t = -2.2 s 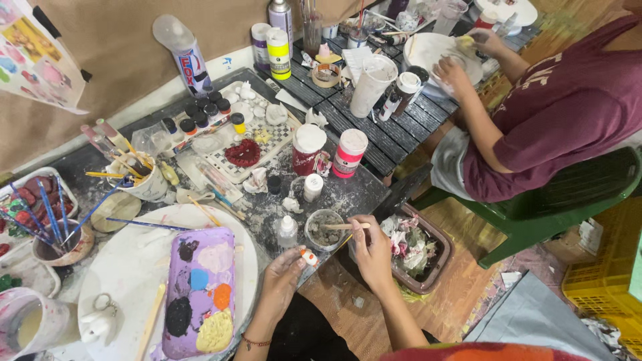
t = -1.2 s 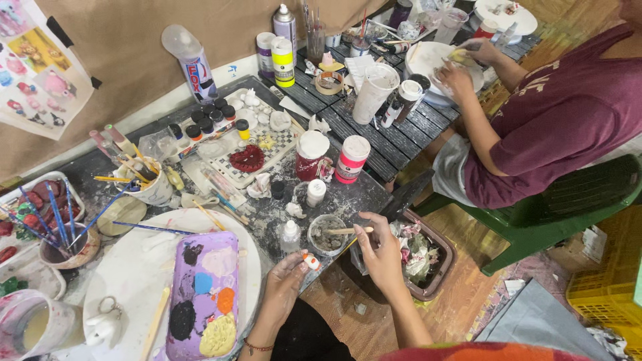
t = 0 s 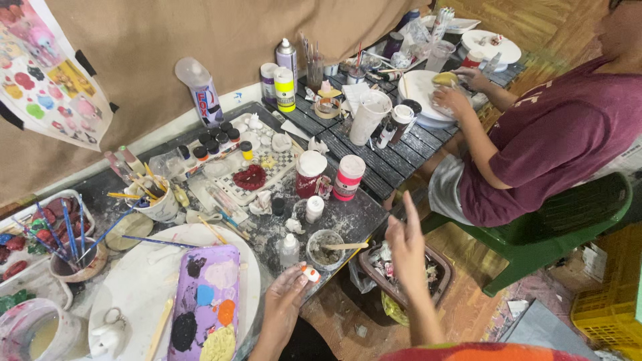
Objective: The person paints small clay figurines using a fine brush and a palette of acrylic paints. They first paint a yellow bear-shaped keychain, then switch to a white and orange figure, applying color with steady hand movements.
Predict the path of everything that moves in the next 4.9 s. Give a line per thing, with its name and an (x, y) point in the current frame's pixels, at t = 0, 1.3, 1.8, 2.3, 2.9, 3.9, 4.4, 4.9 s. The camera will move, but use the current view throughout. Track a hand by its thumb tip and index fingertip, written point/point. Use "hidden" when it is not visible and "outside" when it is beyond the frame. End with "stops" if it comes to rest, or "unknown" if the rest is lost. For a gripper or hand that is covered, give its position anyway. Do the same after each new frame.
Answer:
white and orange clay figurine: (310, 273) (301, 153) (293, 176) (291, 179) (291, 180) (295, 184) stops
left hand: (301, 279)/(305, 267) (292, 160)/(291, 150) (283, 181)/(285, 169) (281, 186)/(282, 173) (280, 187)/(283, 174) (285, 190)/(287, 177) (285, 190)/(287, 177) (290, 193)/(292, 178)
right hand: (393, 224)/(407, 195) (351, 167)/(367, 125) (341, 185)/(345, 150) (332, 193)/(335, 154) (332, 190)/(337, 150) (334, 192)/(337, 152) (334, 196)/(335, 156) (335, 197)/(336, 157)

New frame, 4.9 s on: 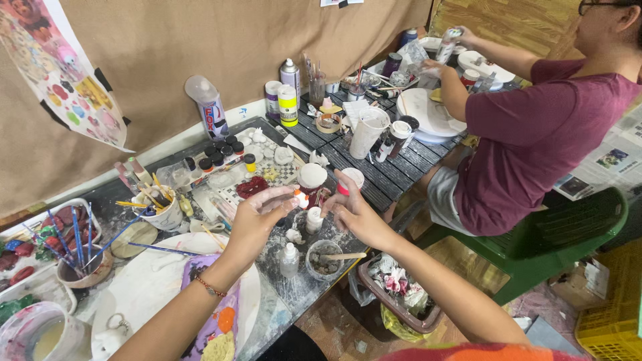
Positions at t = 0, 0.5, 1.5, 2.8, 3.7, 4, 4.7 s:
white and orange clay figurine: (301, 199) (300, 194) (233, 211) (105, 224) (132, 268) (144, 285) hidden
left hand: (293, 205)/(295, 191) (291, 200)/(293, 186) (225, 218)/(230, 202) (95, 233)/(105, 219) (125, 277)/(133, 263) (136, 290)/(149, 276) (166, 267)/(167, 261)
right hand: (336, 209)/(336, 171) (339, 207)/(339, 168) (301, 208)/(291, 189) (149, 260)/(140, 222) (183, 266)/(156, 227) (199, 265)/(166, 229) (197, 267)/(175, 234)

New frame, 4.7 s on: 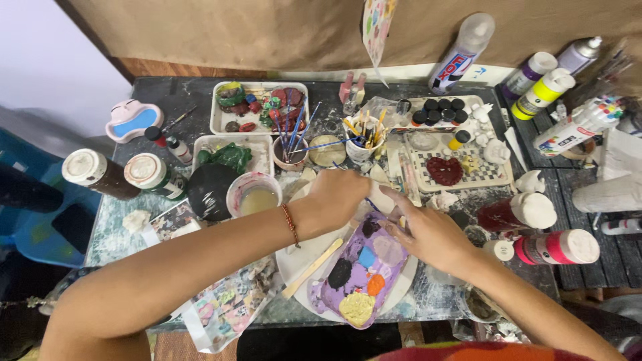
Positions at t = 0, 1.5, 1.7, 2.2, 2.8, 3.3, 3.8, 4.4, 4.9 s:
clear tube of colored markers: (578, 126) (578, 126) (578, 126) (591, 125) (591, 121) (394, 185) (312, 173) (305, 142) (305, 144)
left hand: (351, 201)/(354, 195) (529, 184)/(525, 183) (560, 161)/(562, 162) (582, 134)/(604, 106) (601, 151)/outside (388, 228)/(405, 153) (287, 217)/(273, 149) (277, 183)/(258, 111) (280, 184)/(258, 112)
right hand: (384, 227)/(382, 183) (543, 220)/(544, 200) (584, 194)/(586, 175) (606, 134)/(627, 120) (626, 156)/outside (428, 224)/(457, 215) (302, 221)/(280, 209) (355, 127)/(360, 103) (301, 188)/(276, 171)

